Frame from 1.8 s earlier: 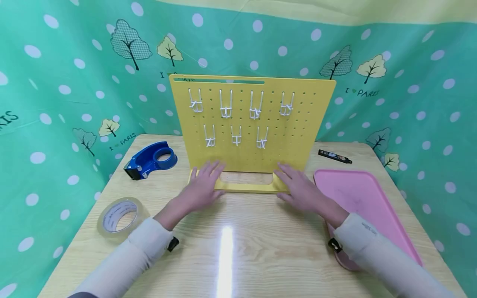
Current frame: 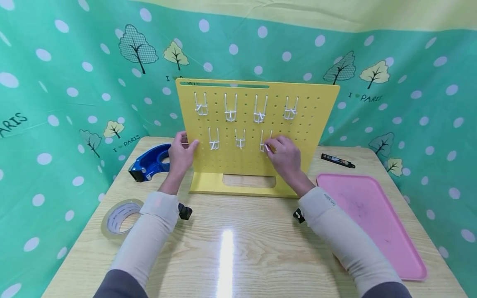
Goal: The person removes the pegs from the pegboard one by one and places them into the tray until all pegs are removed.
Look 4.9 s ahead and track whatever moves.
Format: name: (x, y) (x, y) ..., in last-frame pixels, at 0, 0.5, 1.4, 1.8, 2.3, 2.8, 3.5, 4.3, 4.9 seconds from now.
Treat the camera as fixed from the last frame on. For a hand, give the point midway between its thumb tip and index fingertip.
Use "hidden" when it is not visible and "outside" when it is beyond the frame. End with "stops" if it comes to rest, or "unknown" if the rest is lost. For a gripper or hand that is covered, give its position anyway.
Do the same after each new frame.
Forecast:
white wire peg hook: (265, 143) (266, 142) (310, 166) (327, 179) (330, 187) stops
right hand: (263, 144) (264, 144) (309, 167) (326, 179) (328, 189) (333, 184) (325, 158) (255, 146) (238, 142)

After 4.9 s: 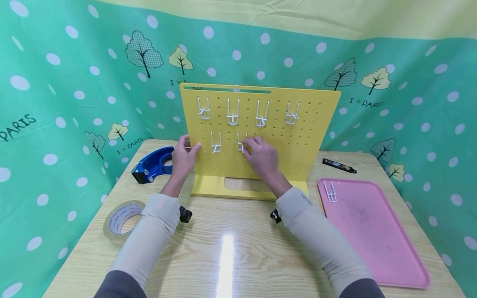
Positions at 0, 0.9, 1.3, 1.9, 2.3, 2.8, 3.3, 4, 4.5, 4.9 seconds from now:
white wire peg hook: (241, 144) (242, 144) (261, 150) (318, 160) (344, 171) (345, 189) stops
right hand: (240, 145) (240, 145) (259, 151) (318, 161) (343, 172) (344, 190) (348, 190) (333, 163) (291, 157) (251, 152)

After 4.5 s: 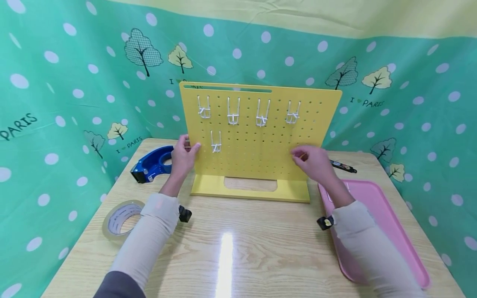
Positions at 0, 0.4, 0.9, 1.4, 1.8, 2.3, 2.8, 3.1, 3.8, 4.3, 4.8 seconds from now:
white wire peg hook: (216, 143) (216, 143) (216, 143) (215, 144) (215, 143) (227, 145) (261, 152) (283, 156) (332, 163) (360, 173) (360, 190)
right hand: (291, 157) (251, 152) (219, 147) (213, 145) (211, 146) (223, 148) (258, 154) (281, 159) (333, 165) (361, 175) (362, 193)

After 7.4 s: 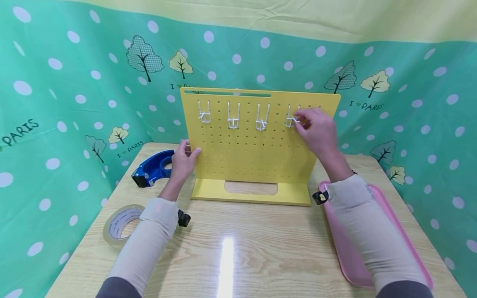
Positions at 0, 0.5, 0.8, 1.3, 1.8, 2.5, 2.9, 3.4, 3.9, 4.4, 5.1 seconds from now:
white wire peg hook: (292, 118) (292, 118) (293, 117) (306, 126) (337, 142) (372, 165) (375, 183) (371, 194) stops
right hand: (294, 117) (292, 117) (293, 116) (307, 125) (338, 141) (373, 167) (377, 186) (374, 197) (377, 198) (386, 181) (343, 152)

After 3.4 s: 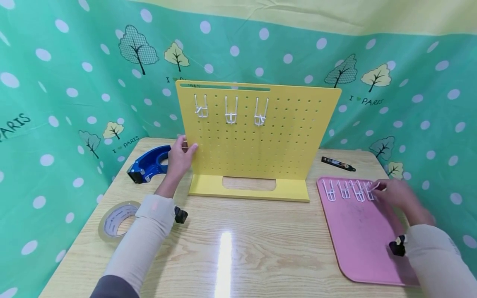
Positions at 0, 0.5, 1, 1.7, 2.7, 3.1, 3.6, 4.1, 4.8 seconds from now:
white wire peg hook: (261, 113) (261, 113) (261, 113) (261, 113) (261, 113) (260, 114) (261, 113) (265, 119) (302, 156)
right hand: (373, 194) (376, 194) (385, 178) (343, 148) (269, 120) (259, 117) (259, 115) (262, 121) (302, 159)

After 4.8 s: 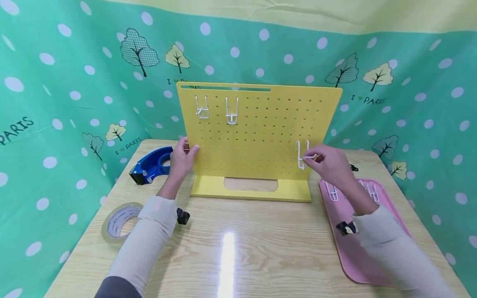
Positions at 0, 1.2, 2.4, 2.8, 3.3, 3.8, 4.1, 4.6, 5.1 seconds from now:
white wire peg hook: (303, 156) (340, 210) (341, 217) stops
right hand: (303, 159) (338, 213) (348, 199) (341, 174) (307, 154) (271, 136) (254, 127) (234, 118) (227, 115)

